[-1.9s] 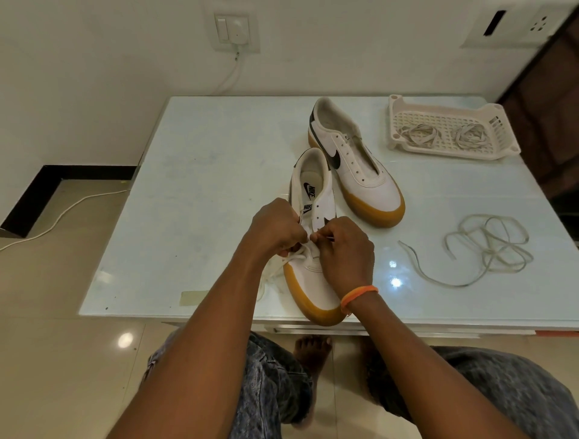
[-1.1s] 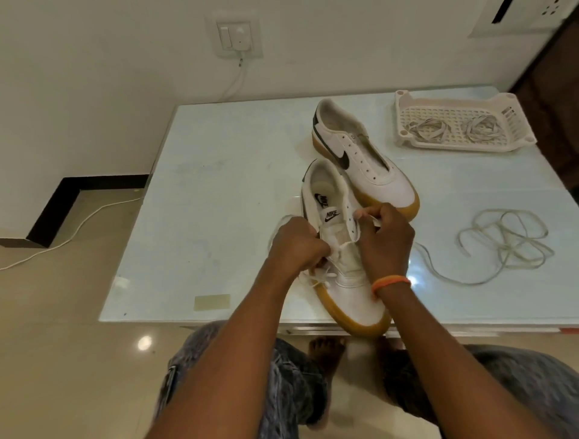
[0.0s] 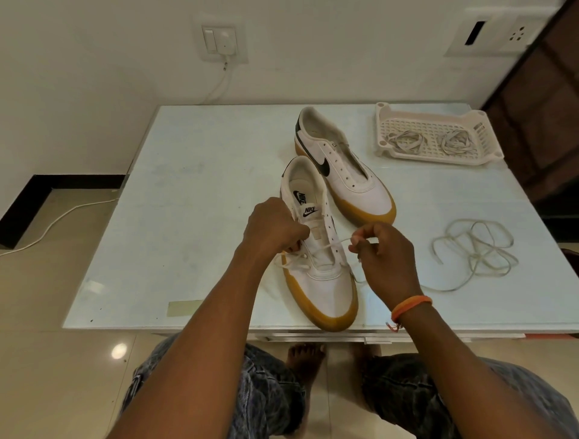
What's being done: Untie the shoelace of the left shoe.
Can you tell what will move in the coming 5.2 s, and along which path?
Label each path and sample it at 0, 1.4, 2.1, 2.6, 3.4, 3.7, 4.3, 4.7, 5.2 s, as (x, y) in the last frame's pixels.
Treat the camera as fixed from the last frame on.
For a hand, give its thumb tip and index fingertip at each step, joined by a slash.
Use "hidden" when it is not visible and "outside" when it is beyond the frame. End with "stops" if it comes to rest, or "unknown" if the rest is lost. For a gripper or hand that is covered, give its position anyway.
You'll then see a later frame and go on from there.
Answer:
old white shoelace: (327, 249) (314, 251) (333, 241) (352, 234) (332, 248) (324, 258) (315, 265) (336, 255) (336, 252)
left hand: (306, 234)/(294, 233) (314, 248)/(300, 239) (321, 224)/(294, 221) (319, 232)/(292, 217) (315, 232)/(314, 228) (325, 219)/(295, 197) (321, 219)/(290, 192) stops
right hand: (358, 236)/(357, 232) (322, 245)/(325, 242) (354, 226)/(348, 231) (380, 225)/(373, 226) (322, 262)/(321, 252) (326, 263)/(324, 260) (317, 266)/(318, 261) (340, 248)/(341, 237) (349, 239)/(348, 240)

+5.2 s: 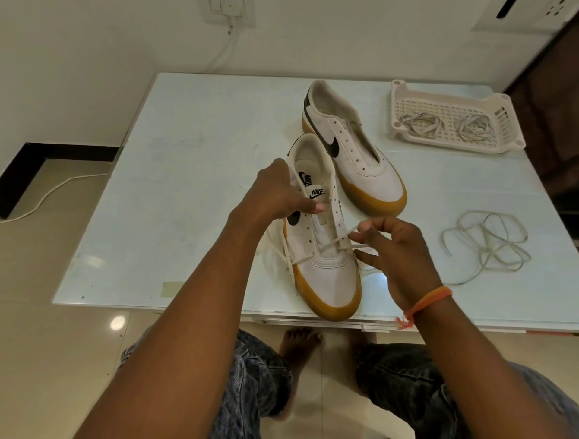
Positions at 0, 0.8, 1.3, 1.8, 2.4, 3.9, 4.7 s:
old white shoelace: (342, 239) (343, 236) (342, 233) (320, 253) (317, 254) (408, 238) (407, 239)
right hand: (358, 226)/(356, 227) (352, 232)/(353, 218) (354, 226)/(353, 223) (331, 260)/(327, 255) (327, 257)/(324, 250) (343, 247)/(340, 241) (331, 249)/(333, 242)

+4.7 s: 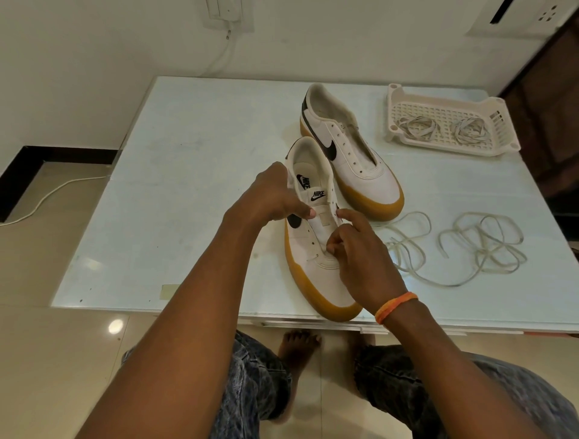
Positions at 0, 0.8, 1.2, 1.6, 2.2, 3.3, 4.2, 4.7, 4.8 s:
old white shoelace: (404, 241) (391, 249) (351, 228) (358, 222) (362, 218) (351, 229) (356, 225) (363, 233) (365, 236)
left hand: (318, 212)/(294, 178) (323, 213)/(299, 182) (327, 201)/(308, 170) (342, 182)/(342, 181) (324, 216)/(314, 211) (318, 203)/(299, 190) (322, 204)/(299, 188) stops
right hand: (328, 251)/(331, 244) (425, 196)/(419, 197) (361, 188)/(350, 187) (367, 261)/(357, 244) (344, 251)/(349, 246) (342, 245)/(354, 253) (361, 236)/(362, 242) (351, 236)/(353, 248) (348, 241)/(352, 249)

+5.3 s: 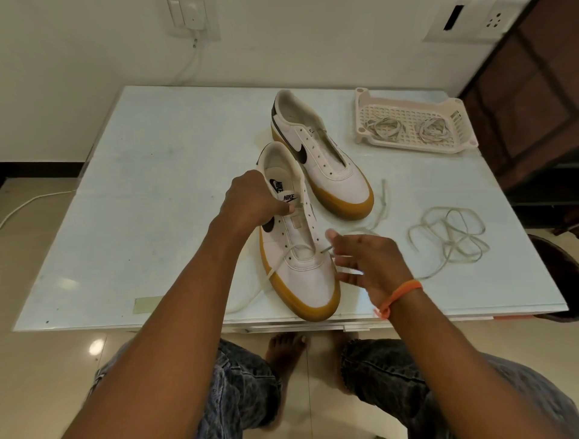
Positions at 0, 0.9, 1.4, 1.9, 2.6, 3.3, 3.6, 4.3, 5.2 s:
white Nike sneaker with gum sole: (297, 232) (297, 232) (296, 232) (297, 232) (297, 232) (282, 232) (274, 219) stops
old white shoelace: (335, 244) (336, 242) (361, 234) (372, 230) (368, 231) (363, 238) (393, 205) (389, 219) (405, 197)
old white shoelace: (451, 236) (451, 236) (451, 236) (451, 236) (451, 236) (451, 236) (438, 236) (416, 236) (408, 210)
left hand: (296, 208)/(270, 191) (297, 207)/(271, 192) (297, 208)/(272, 192) (297, 207)/(271, 192) (294, 206)/(271, 190) (314, 171)/(311, 147) (389, 225)/(391, 196) (387, 214)/(383, 214) (405, 170)/(415, 183)
right hand: (330, 235)/(335, 244) (332, 233)/(340, 246) (314, 247)/(323, 250) (324, 239)/(333, 247) (355, 230)/(358, 240) (366, 240)/(367, 240) (385, 213)/(382, 202) (421, 244)/(413, 237) (420, 187)/(377, 186)

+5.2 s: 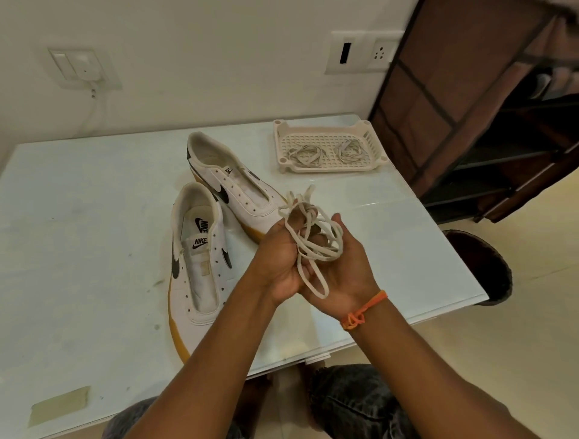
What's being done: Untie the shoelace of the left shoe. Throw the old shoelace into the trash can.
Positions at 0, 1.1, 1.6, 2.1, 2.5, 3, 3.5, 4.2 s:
white Nike sneaker with gum sole: (237, 188) (237, 188) (237, 188) (237, 188) (237, 188) (237, 188) (237, 188) (246, 224)
old white shoelace: (308, 235) (482, 257) (490, 267) (497, 274) hidden hidden hidden hidden
old white shoelace: (318, 244) (476, 261) (489, 270) (498, 277) hidden hidden hidden hidden
new white shoelace: (351, 152) (351, 152) (351, 152) (351, 152) (351, 152) (346, 154) (289, 198) (295, 240)
left hand: (312, 203)/(323, 214) (493, 266)/(464, 253) (464, 289)/(458, 251) (451, 271)/(443, 238) (364, 201)/(361, 184) (340, 208)/(340, 197) (238, 274)/(200, 221) (243, 241)/(224, 215)
right hand: (332, 215)/(292, 221) (477, 251)/(455, 248) unknown

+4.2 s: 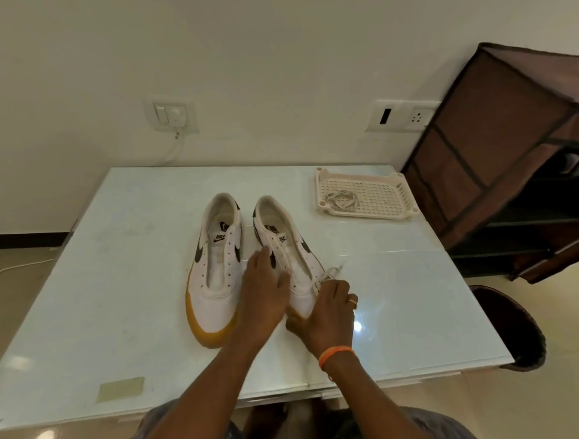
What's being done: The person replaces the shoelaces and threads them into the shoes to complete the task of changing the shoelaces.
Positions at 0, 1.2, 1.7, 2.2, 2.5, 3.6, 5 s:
white Nike sneaker with gum sole: (288, 258) (302, 283) stops
new white shoelace: (327, 277) (365, 259) (336, 267) (349, 273) (363, 279) (357, 290) (338, 287)
left hand: (285, 273)/(271, 248) (299, 242)/(302, 253) (306, 249)/(320, 248) (349, 277)/(347, 276) (345, 303)/(345, 299) (287, 232)/(301, 236) (321, 245)/(331, 243)
right hand: (284, 322)/(320, 293) (425, 249)/(414, 257) (355, 257)/(364, 262) (345, 249)/(330, 267) (393, 259)/(393, 252) (400, 306)/(393, 306) (326, 258)/(326, 242)

